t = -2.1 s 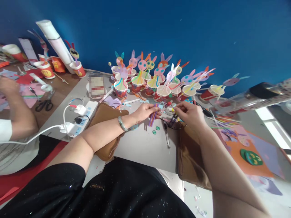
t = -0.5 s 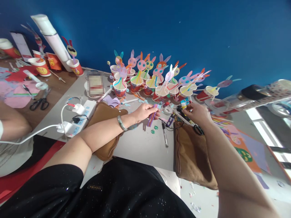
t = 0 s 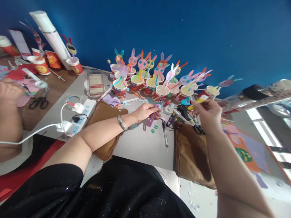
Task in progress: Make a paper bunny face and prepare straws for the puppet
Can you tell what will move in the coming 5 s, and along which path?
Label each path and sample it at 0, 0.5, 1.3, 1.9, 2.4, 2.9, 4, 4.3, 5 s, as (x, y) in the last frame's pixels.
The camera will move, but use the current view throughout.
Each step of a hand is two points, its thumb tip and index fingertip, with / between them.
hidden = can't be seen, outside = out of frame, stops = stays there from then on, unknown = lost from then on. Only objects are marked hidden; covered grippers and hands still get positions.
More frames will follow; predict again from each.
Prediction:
yellow glue stick: (198, 102) (178, 114) (197, 106) (200, 115) (205, 114) (188, 111) hidden hidden (190, 114)
roll of clear tape: (168, 110) (168, 110) (168, 110) (168, 110) (168, 110) (168, 110) (170, 110) (172, 110) (180, 103)
left hand: (160, 109)/(160, 111) (160, 109)/(159, 112) (158, 109)/(159, 112) (160, 110)/(160, 113) (159, 110)/(159, 113) (158, 110)/(160, 113) (158, 110)/(159, 113) (159, 109)/(159, 111) (166, 108)/(163, 113)
right hand: (193, 102)/(196, 105) (177, 115)/(180, 109) (191, 106)/(195, 105) (200, 117)/(201, 116) (206, 116)/(205, 116) (189, 112)/(190, 111) (165, 112)/(169, 106) (166, 112)/(170, 104) (164, 111)/(168, 101)

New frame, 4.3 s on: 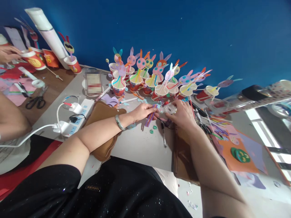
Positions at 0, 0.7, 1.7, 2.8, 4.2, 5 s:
bunch of purple straws: (151, 116) (155, 116) (157, 117) (156, 113) (157, 118) (158, 115)
roll of clear tape: (170, 110) (173, 105) (174, 108) (176, 101) (179, 107) (172, 107)
left hand: (158, 109)/(158, 111) (164, 108)/(161, 113) (158, 118)/(161, 119) (162, 105)/(160, 110) (164, 109)/(160, 115) (164, 117)/(161, 120)
right hand: (165, 112)/(169, 104) (162, 111)/(167, 101) (170, 109)/(168, 108) (177, 105)/(172, 105) (172, 107)/(167, 107) (166, 110)/(166, 109)

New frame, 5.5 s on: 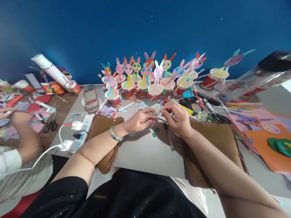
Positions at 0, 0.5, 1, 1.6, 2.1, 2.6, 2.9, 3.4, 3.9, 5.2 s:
bunch of purple straws: (154, 121) (155, 121) (155, 120) (156, 120) (157, 124) (155, 121) (151, 128) (156, 123) (156, 126) (151, 122)
roll of clear tape: (157, 111) (158, 111) (157, 110) (159, 111) (162, 114) (162, 113) (160, 113) (161, 118) (162, 118) (167, 120)
left hand: (156, 121)/(158, 122) (157, 121)/(158, 123) (157, 120)/(158, 122) (158, 122)/(158, 124) (159, 126)/(160, 128) (160, 124)/(158, 128) (160, 124)/(158, 127) (161, 125)/(156, 130) (160, 127)/(160, 130) (158, 119)/(160, 123)
right hand: (161, 110)/(163, 113) (162, 108)/(164, 112) (160, 109)/(162, 109) (166, 106)/(166, 110) (170, 101)/(170, 106) (170, 101)/(171, 105) (161, 109)/(163, 112) (163, 104)/(165, 109) (166, 102)/(167, 108) (165, 106)/(168, 110)

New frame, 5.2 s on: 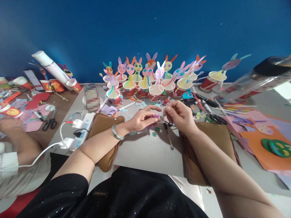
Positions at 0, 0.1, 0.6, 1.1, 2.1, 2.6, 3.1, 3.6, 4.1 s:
bunch of purple straws: (152, 122) (152, 122) (154, 119) (150, 118) (148, 118) (149, 123) (152, 129) stops
left hand: (159, 119)/(160, 123) (159, 118)/(160, 122) (160, 118)/(161, 121) (158, 112)/(158, 116) (154, 107)/(155, 112) (159, 114)/(158, 119) (165, 124)/(163, 129) stops
right hand: (166, 106)/(168, 110) (164, 107)/(167, 111) (162, 110)/(165, 113) (164, 106)/(159, 108) (155, 110)/(157, 116) (159, 108)/(159, 110) (158, 110)/(156, 111) (157, 112)/(154, 113) (157, 112)/(153, 113)

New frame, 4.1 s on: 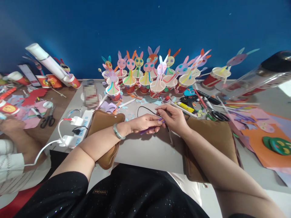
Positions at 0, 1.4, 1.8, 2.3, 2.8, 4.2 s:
bunch of purple straws: (151, 127) (157, 125) (157, 125) (157, 124) (151, 121) (155, 120)
left hand: (167, 122)/(163, 127) (166, 122)/(163, 130) (166, 123)/(163, 130) (166, 124)/(161, 130) (163, 114)/(158, 121) (165, 117)/(159, 125)

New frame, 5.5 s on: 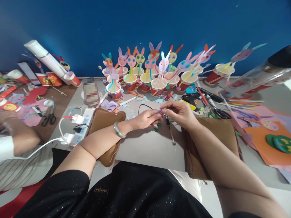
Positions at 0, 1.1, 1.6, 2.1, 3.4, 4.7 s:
bunch of purple straws: (156, 115) (155, 118) (154, 117) (154, 114) (150, 108) (150, 104)
left hand: (165, 113)/(161, 121) (164, 114)/(161, 120) (162, 113)/(162, 117) (161, 111)/(160, 116) (156, 103)/(156, 109) (154, 100)/(158, 106)
right hand: (160, 109)/(160, 110) (164, 104)/(162, 107) (165, 106)/(160, 107) (165, 105)/(160, 104) (161, 108)/(159, 106) (162, 111)/(163, 110)

